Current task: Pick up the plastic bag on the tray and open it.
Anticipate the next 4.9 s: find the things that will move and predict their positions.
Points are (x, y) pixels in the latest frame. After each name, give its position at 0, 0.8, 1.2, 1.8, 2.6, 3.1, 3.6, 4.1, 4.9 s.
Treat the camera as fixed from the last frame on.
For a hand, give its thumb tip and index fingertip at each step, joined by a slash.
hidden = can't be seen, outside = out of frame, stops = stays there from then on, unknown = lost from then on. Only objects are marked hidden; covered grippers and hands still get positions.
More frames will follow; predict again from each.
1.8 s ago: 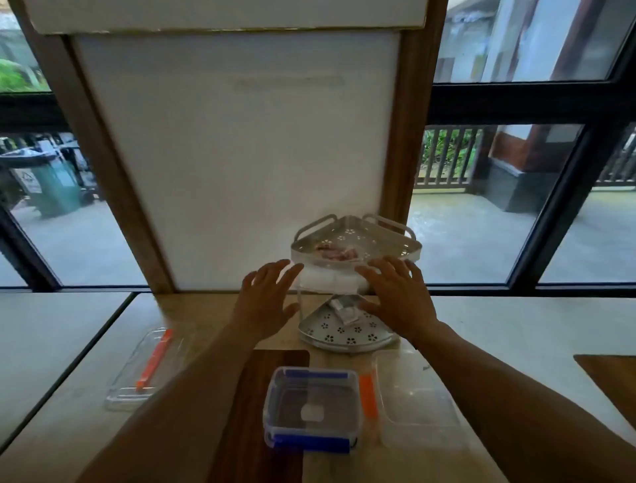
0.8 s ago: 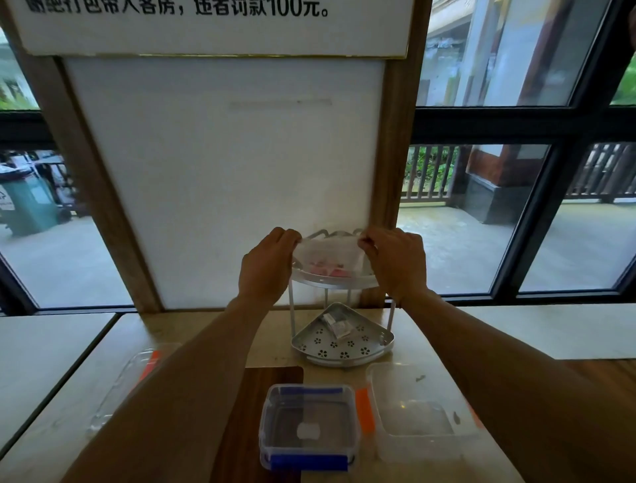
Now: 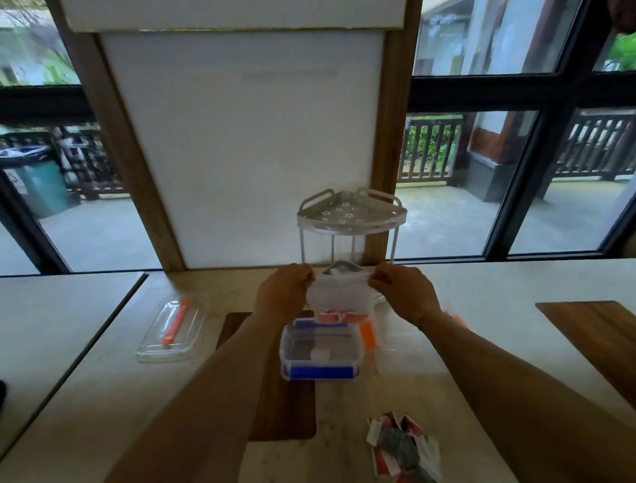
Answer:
large clear plastic zip bag: (340, 297) (333, 410) (337, 412) (330, 420) (334, 419) (338, 420) (336, 417) (334, 409) (336, 398)
bunch of red packets: (341, 318) (323, 427) (326, 424) hidden hidden hidden hidden hidden (329, 410)
left hand: (310, 282)/(312, 281) (310, 389)/(312, 390) (318, 376)/(322, 365) (324, 399)/(325, 407) (335, 398)/(329, 409) (335, 395)/(335, 402) (328, 387)/(326, 394) (333, 379)/(333, 385) (315, 373)/(308, 371)
right hand: (370, 279)/(373, 283) (358, 406)/(362, 396) (337, 390)/(338, 395) (325, 413)/(328, 398) (332, 407)/(333, 408) (330, 386)/(334, 400) (329, 383)/(335, 393) (330, 380)/(336, 387) (366, 370)/(365, 361)

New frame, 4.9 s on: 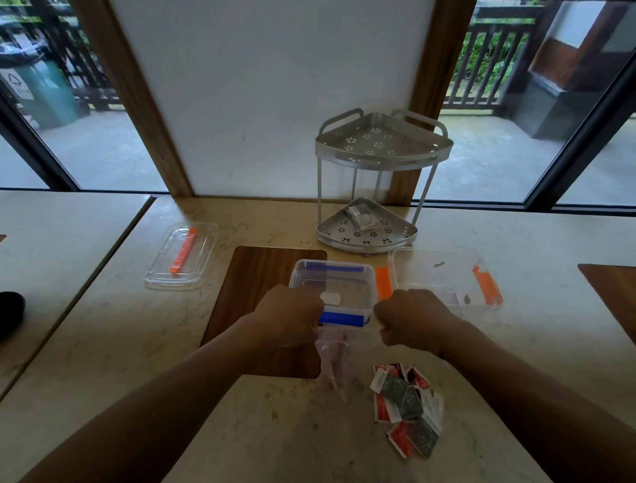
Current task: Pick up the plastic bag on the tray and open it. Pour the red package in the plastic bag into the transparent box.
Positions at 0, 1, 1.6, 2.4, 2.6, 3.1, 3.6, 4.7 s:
large clear plastic zip bag: (344, 357) (316, 287) (301, 262) (292, 278) (295, 275) (304, 260) (313, 253) (388, 284)
bunch of red packets: (335, 364) (318, 306) (275, 278) (303, 292) (312, 294) (313, 288) (323, 296) (329, 292)
left hand: (323, 326)/(315, 324) (286, 288)/(293, 298) (267, 280)/(270, 281) (264, 262)/(265, 261) (271, 254)/(272, 252) (288, 230)/(289, 228) (296, 224)/(298, 222) (322, 301)/(320, 294)
right hand: (379, 329)/(380, 319) (307, 242)/(307, 247) (329, 231)/(331, 235) (341, 277)/(340, 285) (341, 279)/(342, 287) (337, 283)/(338, 290) (339, 277)/(340, 285) (431, 263)/(432, 262)

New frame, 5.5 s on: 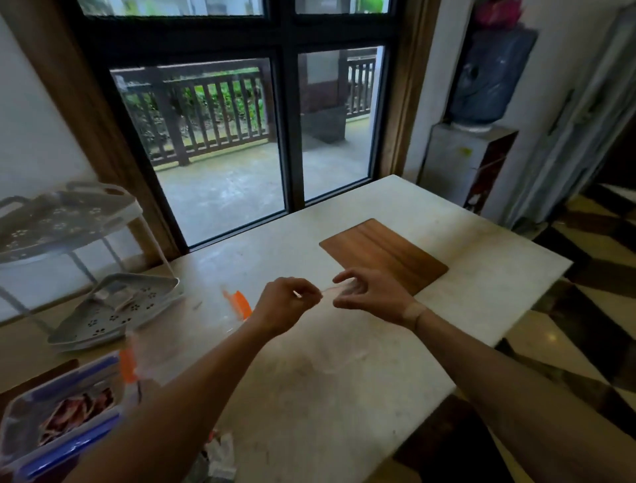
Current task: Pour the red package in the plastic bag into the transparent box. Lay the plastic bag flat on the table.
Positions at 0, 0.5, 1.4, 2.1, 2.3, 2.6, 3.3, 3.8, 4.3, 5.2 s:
large clear plastic zip bag: (336, 329) (394, 316) (399, 366) (394, 362) stops
left hand: (317, 295)/(320, 293) (369, 289)/(372, 288) (362, 337)/(366, 339) (363, 325)/(357, 314) (345, 324)/(334, 305) (267, 345)/(250, 320) (70, 456)/(57, 437) (44, 432)/(32, 404) (65, 369)/(53, 350) (121, 311)/(117, 309)
right hand: (332, 300)/(334, 280) (427, 351)/(430, 348) (443, 381)/(454, 393) (430, 342)/(441, 335) (399, 326)/(407, 309) (319, 327)/(320, 301) (148, 398)/(158, 360) (116, 375)/(132, 341) (118, 322)/(127, 299) (142, 298)/(138, 294)

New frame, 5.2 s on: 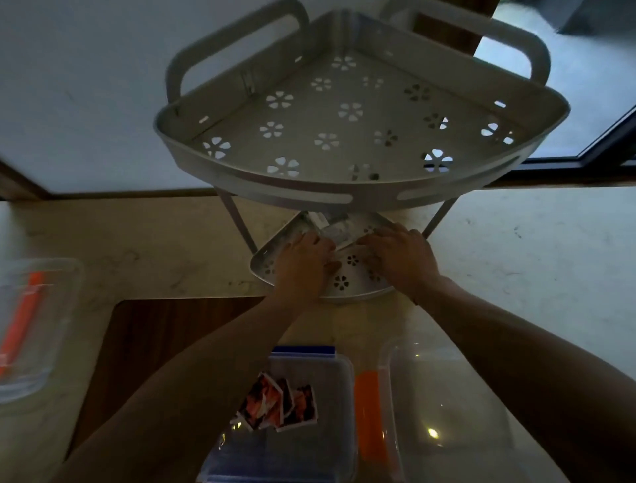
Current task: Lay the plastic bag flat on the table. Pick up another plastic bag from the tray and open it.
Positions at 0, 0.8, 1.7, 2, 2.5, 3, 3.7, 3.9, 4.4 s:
small clear plastic zip bag: (338, 231) (339, 234) (316, 464) outside outside outside outside outside outside
bunch of white packets: (338, 231) hidden (312, 479) outside outside hidden hidden hidden hidden
left hand: (336, 261)/(330, 251) (321, 238)/(320, 242) (288, 458)/(286, 470) outside outside outside outside outside outside
right hand: (367, 253)/(362, 241) (359, 232)/(359, 236) outside/(358, 468) outside outside outside outside outside outside

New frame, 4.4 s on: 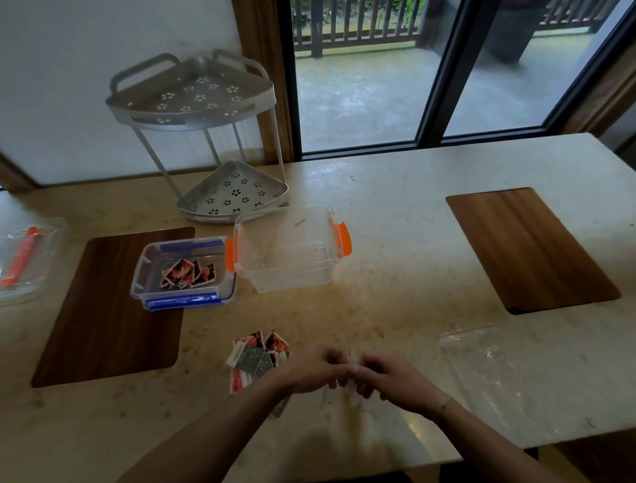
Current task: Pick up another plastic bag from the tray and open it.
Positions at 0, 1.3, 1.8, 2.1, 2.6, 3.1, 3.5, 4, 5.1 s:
small clear plastic zip bag: (351, 376) (353, 359) (355, 347) (335, 332) (307, 311) (255, 259) (250, 240) (255, 243) (263, 238)
bunch of white packets: hidden (350, 363) (350, 349) (335, 341) (314, 316) (268, 264) (261, 248) (262, 250) (276, 261)
left hand: (359, 364)/(350, 374) (342, 348)/(332, 353) (345, 335)/(332, 344) (333, 318)/(332, 329) (285, 285)/(293, 300) (251, 271)/(263, 268) (229, 258)/(236, 251) (233, 243)/(235, 245) (250, 218)/(248, 217)
right hand: (349, 365)/(353, 379) (371, 355)/(377, 365) (366, 337)/(387, 346) (337, 329)/(343, 323) (303, 285)/(302, 282) (258, 230)/(258, 232) (273, 214)/(276, 218) (281, 234)/(285, 240) (288, 248)/(288, 253)

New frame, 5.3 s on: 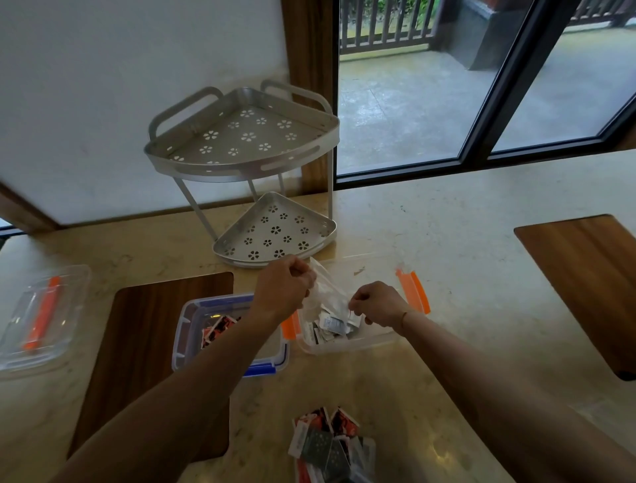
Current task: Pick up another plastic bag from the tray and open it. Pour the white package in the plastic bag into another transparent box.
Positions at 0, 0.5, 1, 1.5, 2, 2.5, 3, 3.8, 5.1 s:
small clear plastic zip bag: (328, 294) (326, 293) (367, 326) (540, 409) outside outside outside outside outside
left hand: (312, 272)/(312, 274) (298, 283)/(297, 279) (334, 330)/(330, 323) (449, 364)/(444, 328) outside outside outside outside (424, 442)/(376, 358)
right hand: (352, 303)/(351, 308) (362, 290)/(359, 297) (406, 297)/(409, 292) (533, 335)/(532, 325) outside outside outside outside (465, 432)/(470, 352)

